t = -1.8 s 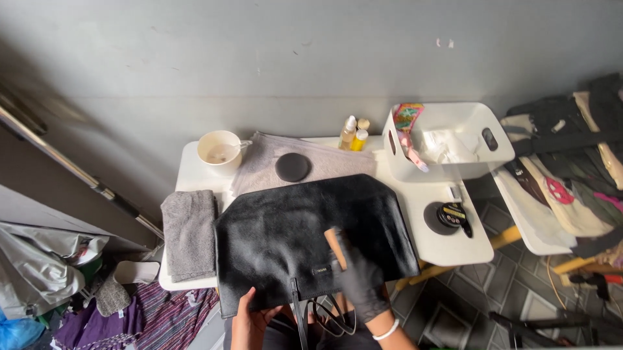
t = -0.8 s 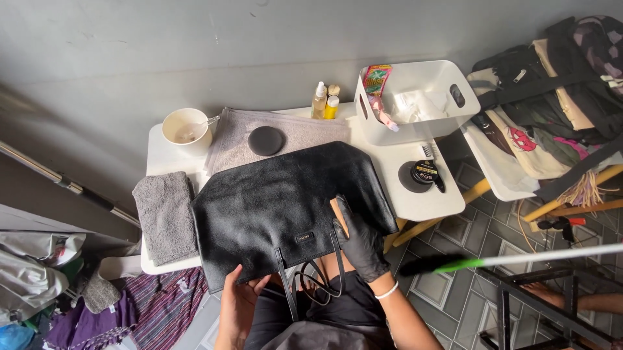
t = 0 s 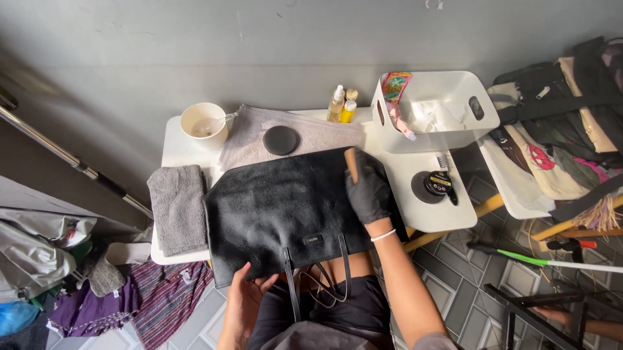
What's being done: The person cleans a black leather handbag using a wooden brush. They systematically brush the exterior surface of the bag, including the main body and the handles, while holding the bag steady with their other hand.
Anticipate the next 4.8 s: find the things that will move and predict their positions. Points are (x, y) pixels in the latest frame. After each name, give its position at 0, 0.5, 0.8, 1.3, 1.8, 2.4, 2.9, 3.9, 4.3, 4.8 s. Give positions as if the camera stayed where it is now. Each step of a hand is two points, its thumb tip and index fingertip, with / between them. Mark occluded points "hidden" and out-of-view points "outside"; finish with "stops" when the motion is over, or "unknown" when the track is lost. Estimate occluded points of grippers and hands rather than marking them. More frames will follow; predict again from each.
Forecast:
wooden brush: (353, 165) (299, 181) (299, 187) (272, 187) (237, 195) (223, 196) (217, 216) (244, 218) (250, 261) (259, 259)
left hand: (247, 265)/(263, 260) (247, 267)/(265, 259) (248, 267)/(265, 259) (245, 267)/(261, 258) (240, 267)/(263, 261) (226, 268)/(263, 254) (209, 271)/(251, 250) (205, 272)/(246, 249) (213, 270)/(254, 249) (214, 271)/(253, 251)
right hand: (350, 173)/(359, 149) (300, 193)/(300, 165) (298, 197)/(294, 171) (274, 194)/(267, 168) (248, 203)/(225, 178) (230, 206)/(210, 183) (225, 225)/(201, 213) (256, 231)/(233, 205) (251, 271)/(237, 251) (265, 276)/(247, 242)

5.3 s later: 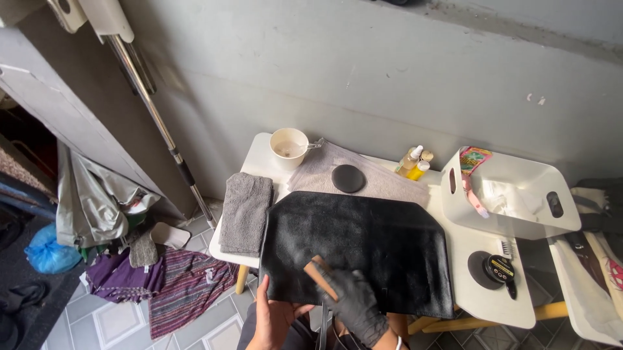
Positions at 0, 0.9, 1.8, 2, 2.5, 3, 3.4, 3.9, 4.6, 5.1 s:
wooden brush: (322, 277) (395, 287) (403, 280) (435, 254) (432, 220) (284, 257) (275, 224) (274, 209) (279, 214) (309, 271)
left hand: (266, 278)/(300, 273) (266, 279)/(296, 272) (272, 284)/(299, 278) (277, 281)/(299, 271) (278, 282)/(306, 284) (268, 278)/(304, 276) (243, 276)/(293, 263) (247, 278)/(297, 268) (256, 278)/(297, 271) (259, 281)/(296, 274)
right hand: (322, 291)/(316, 262) (389, 302)/(404, 271) (396, 292)/(406, 264) (426, 264)/(450, 241) (425, 228)/(443, 207) (289, 269)/(278, 248) (276, 238)/(265, 216) (278, 227)/(272, 196) (277, 225)/(276, 198) (307, 285)/(311, 256)

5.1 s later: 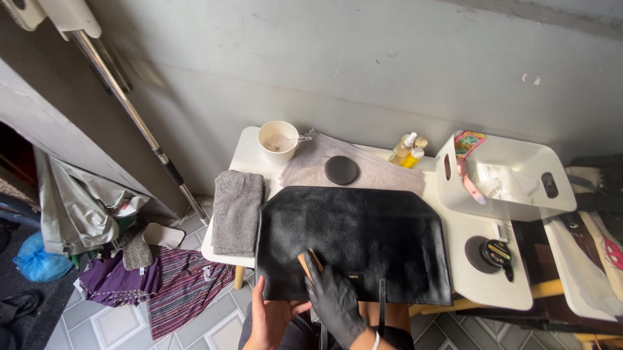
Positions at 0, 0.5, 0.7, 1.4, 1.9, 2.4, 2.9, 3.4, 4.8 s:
wooden brush: (311, 264) (299, 228) (323, 271) (324, 249) (309, 198) (339, 254) (333, 229) (333, 205) (362, 242)
left hand: (261, 278)/(297, 268) (266, 278)/(305, 273) (267, 281)/(296, 274) (266, 280)/(294, 270) (269, 279)/(301, 272) (269, 281)/(296, 275) (270, 280)/(298, 275) (274, 279)/(297, 272) (276, 283)/(296, 277)
right hand: (310, 278)/(311, 249) (297, 238)/(300, 215) (327, 294)/(325, 258) (321, 266)/(326, 238) (307, 207)/(309, 183) (332, 268)/(338, 243) (326, 248)/(333, 221) (327, 216)/(329, 192) (355, 254)/(366, 229)

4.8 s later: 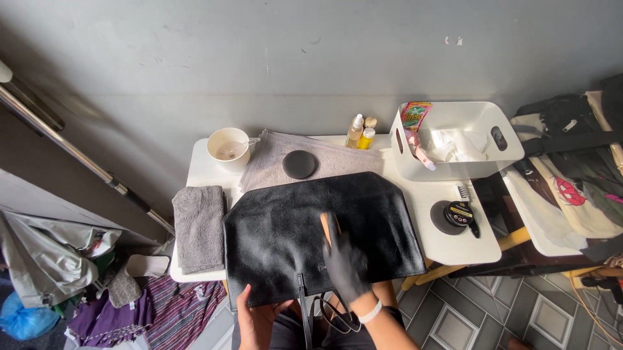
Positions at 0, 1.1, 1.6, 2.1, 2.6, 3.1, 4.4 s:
wooden brush: (330, 228) (331, 192) (374, 195) (334, 231) (348, 191) (302, 246) (412, 183)
left hand: (248, 287)/(269, 276) (247, 281)/(275, 269) (260, 279)/(281, 271) (265, 278)/(283, 273) (263, 281)/(281, 275) (258, 281)/(284, 272) (306, 304)/(318, 297)
right hand: (326, 241)/(330, 215) (329, 206)/(329, 181) (371, 207)/(379, 179) (341, 243)/(333, 215) (341, 202)/(352, 186) (318, 245)/(286, 242) (413, 193)/(419, 175)

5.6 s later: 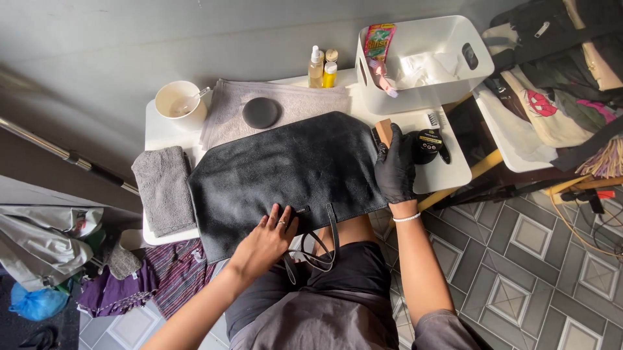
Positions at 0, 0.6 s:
wooden brush: (384, 135) (395, 208)
left hand: (274, 238)/(297, 220) (257, 174)/(273, 156)
right hand: (381, 144)/(392, 124) (388, 211)/(403, 197)

